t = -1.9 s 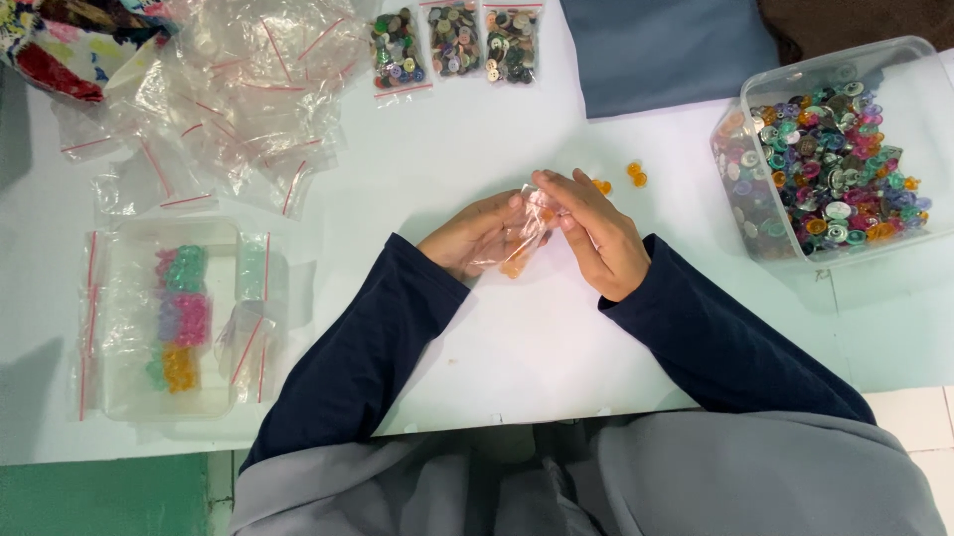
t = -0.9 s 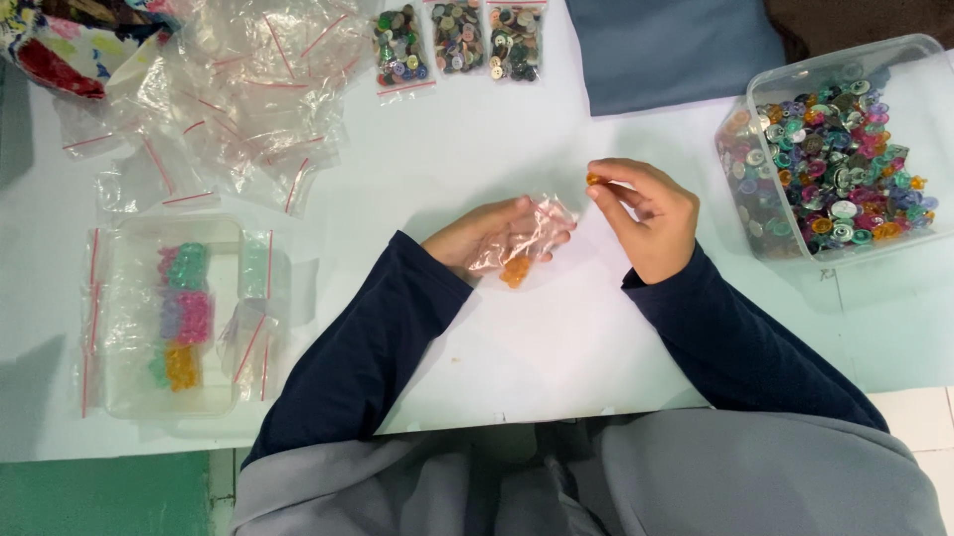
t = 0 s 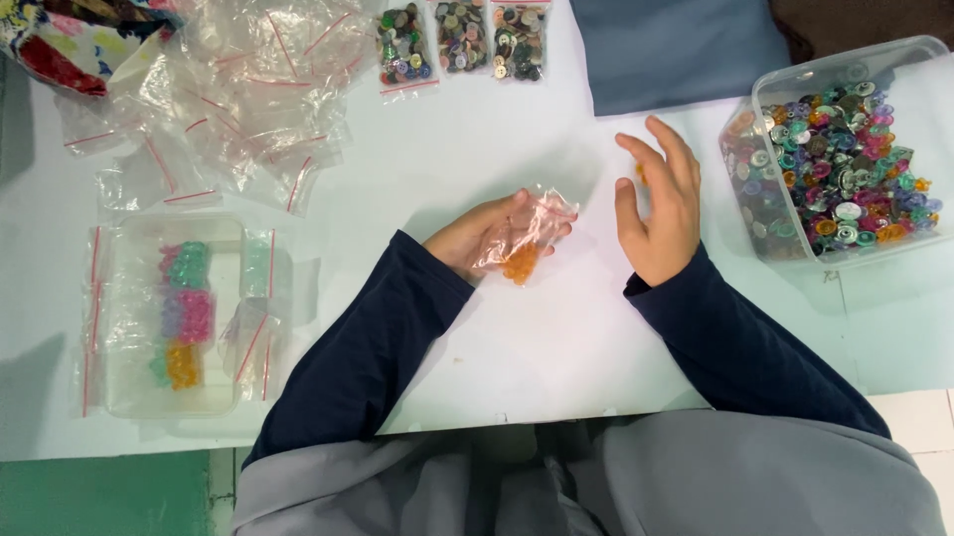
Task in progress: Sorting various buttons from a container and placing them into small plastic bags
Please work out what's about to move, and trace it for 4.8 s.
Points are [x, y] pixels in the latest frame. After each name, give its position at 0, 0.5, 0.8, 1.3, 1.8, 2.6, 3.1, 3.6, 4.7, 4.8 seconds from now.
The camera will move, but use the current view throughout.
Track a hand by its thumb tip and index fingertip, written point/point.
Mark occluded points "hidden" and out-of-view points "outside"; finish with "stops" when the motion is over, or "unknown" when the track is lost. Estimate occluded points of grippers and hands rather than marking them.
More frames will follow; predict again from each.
small zip bag of orange buttons: [526, 238] [519, 230] [529, 251] [528, 219] [573, 194] [573, 200] [578, 200] [585, 200] [602, 196] [599, 196]
pair of orange buttons: [639, 171] [596, 196] [570, 210] hidden hidden hidden hidden hidden hidden hidden
left hand: [527, 190]/[562, 209] [515, 183]/[554, 197] [546, 212]/[569, 219] [517, 177]/[546, 175] [545, 221]/[549, 186] [560, 240]/[554, 230] [559, 250]/[563, 236] [561, 250]/[562, 237] [573, 252]/[567, 236] [572, 250]/[568, 237]
right hand: [628, 178]/[622, 141] [587, 199]/[582, 196] [577, 216]/[575, 201] [585, 219]/[588, 171] [584, 206]/[583, 202] [566, 225]/[566, 209] [565, 235]/[563, 212] [558, 241]/[565, 224] [567, 228]/[570, 231] [567, 230]/[570, 229]

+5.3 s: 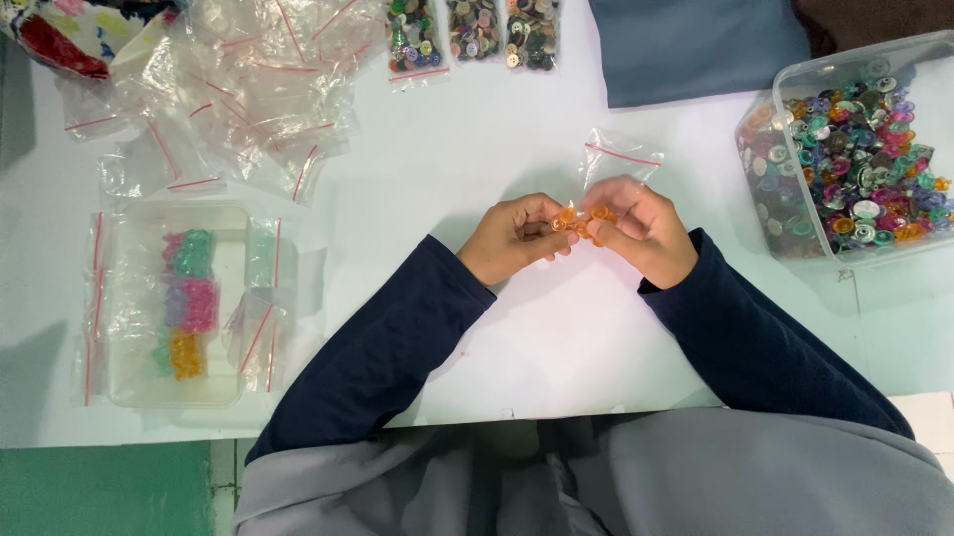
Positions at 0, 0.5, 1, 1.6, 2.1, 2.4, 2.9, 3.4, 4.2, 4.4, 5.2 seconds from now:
small zip bag of orange buttons: [605, 188] [601, 195] [581, 182] [575, 194] [578, 196] [576, 203] [592, 189] [577, 187] [570, 195] [573, 194] [565, 196]
left hand: [570, 240]/[570, 227] [573, 240]/[575, 220] [570, 228]/[571, 211] [570, 228]/[571, 218] [575, 231]/[572, 219] [576, 229]/[567, 211] [575, 221]/[569, 204] [573, 231]/[571, 208] [578, 235]/[578, 214] [578, 228]/[582, 211] [568, 229]/[571, 209]
right hand: [587, 221]/[583, 202] [584, 225]/[591, 212] [576, 237]/[586, 193] [578, 242]/[587, 195] [587, 217]/[585, 199] [597, 212]/[598, 204] [597, 207]/[602, 206] [604, 206]/[597, 195] [593, 216]/[598, 199] [598, 215]/[606, 199] [576, 240]/[582, 209]

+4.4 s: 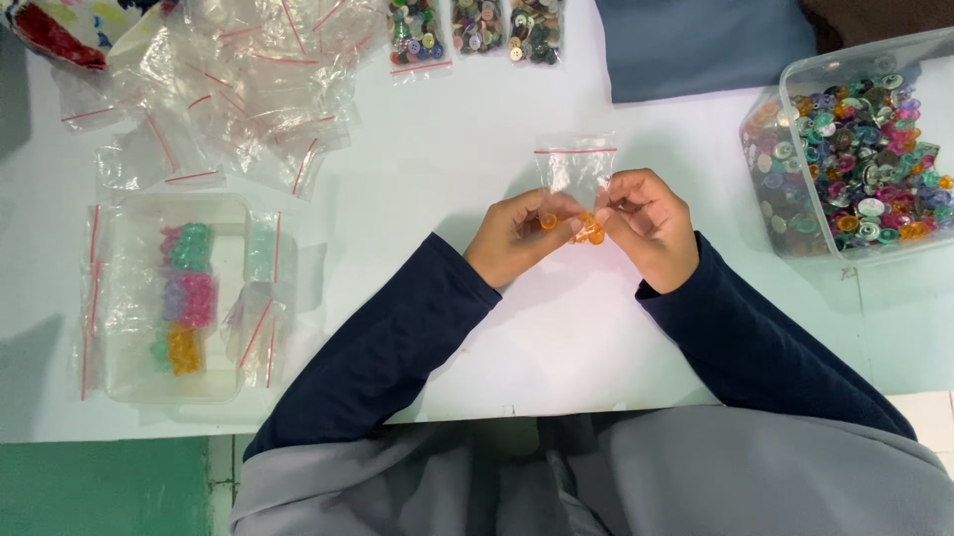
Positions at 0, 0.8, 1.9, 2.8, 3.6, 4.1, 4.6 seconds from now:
small zip bag of orange buttons: [574, 191] [566, 192] [583, 196] [601, 194] [595, 207] [567, 231] [570, 243]
left hand: [579, 225]/[583, 208] [569, 226]/[572, 206] [579, 221]/[578, 216] [573, 206]/[569, 205] [574, 221]/[559, 226] [566, 204]/[565, 218] [557, 196]/[570, 224]
right hand: [599, 212]/[608, 196] [577, 237]/[583, 205] [594, 221]/[593, 208] [597, 210]/[607, 204] [592, 222]/[591, 208] [607, 203]/[598, 220] [600, 200]/[589, 227]

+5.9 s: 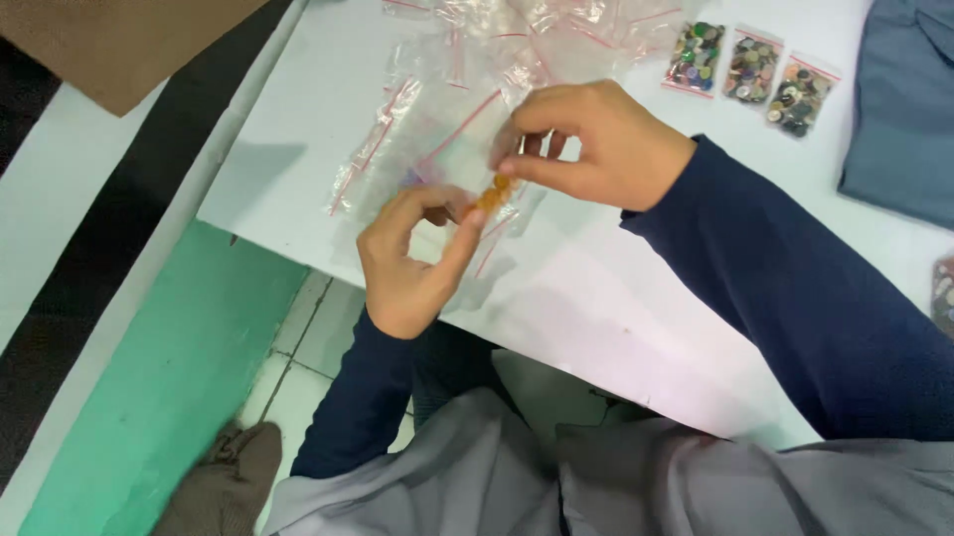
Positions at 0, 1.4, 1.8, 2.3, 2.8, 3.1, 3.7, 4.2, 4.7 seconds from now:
small zip bag of orange buttons: [477, 161] [446, 112] [448, 114] [452, 116] [432, 143] [411, 168] [413, 167] [414, 180] [416, 186]
small zip bag of pink buttons: hidden [420, 181] [417, 180] [411, 174] [391, 208] [400, 218] [403, 217] [401, 216] [412, 212]
left hand: [477, 208]/[469, 214] [396, 144]/[377, 139] [382, 146]/[364, 142] [404, 155]/[388, 156] [384, 189]/[363, 194] [377, 195]/[349, 182] [387, 208]/[384, 204] [386, 216]/[359, 192] [388, 205]/[391, 197]
right hand: [502, 169]/[498, 167] [482, 105]/[481, 112] [482, 107]/[481, 117] [487, 107]/[483, 111] [464, 128]/[455, 135] [439, 153]/[437, 150] [443, 150]/[433, 145] [440, 164]/[442, 146] [444, 202]/[445, 190]

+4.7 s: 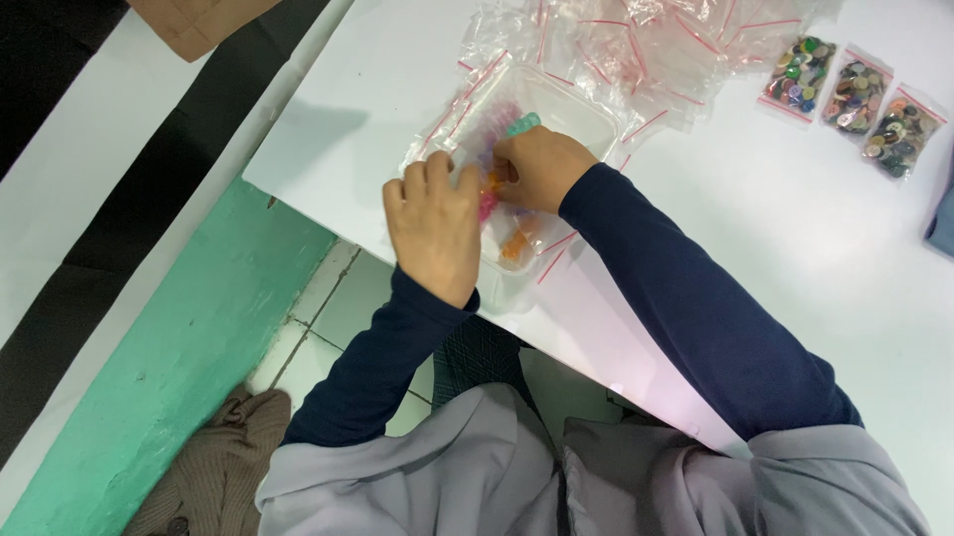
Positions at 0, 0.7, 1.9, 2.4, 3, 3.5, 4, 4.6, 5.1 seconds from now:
left hand: [457, 191]/[465, 184] [464, 205]/[444, 195] [443, 202]/[464, 207] [458, 200]/[461, 208] [506, 244]/[499, 231] [508, 237]/[506, 223] [527, 222]/[513, 216] [528, 219]/[520, 216] [652, 296]/[657, 282]
right hand: [507, 192]/[509, 180] [496, 190]/[504, 163] [490, 185]/[506, 164] [499, 185]/[512, 177] [536, 209]/[505, 218] [587, 183]/[558, 165] [589, 180]/[559, 165] [589, 180]/[560, 164] [663, 203]/[681, 209]

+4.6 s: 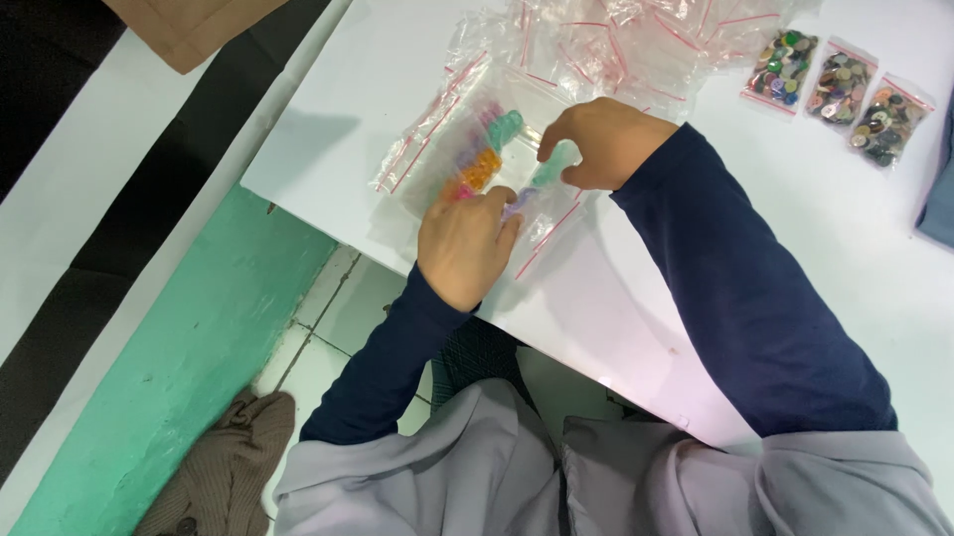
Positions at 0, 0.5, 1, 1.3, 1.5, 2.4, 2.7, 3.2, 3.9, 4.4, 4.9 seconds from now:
left hand: [512, 213]/[505, 211] [637, 286]/[641, 272] [740, 289]/[740, 273] [826, 325]/[835, 300] [917, 341]/outside outside outside outside outside outside outside
right hand: [572, 174]/[544, 160] [641, 193]/[660, 199] [767, 312]/[766, 275] [836, 328]/[853, 307] [926, 341]/outside outside outside outside outside outside outside

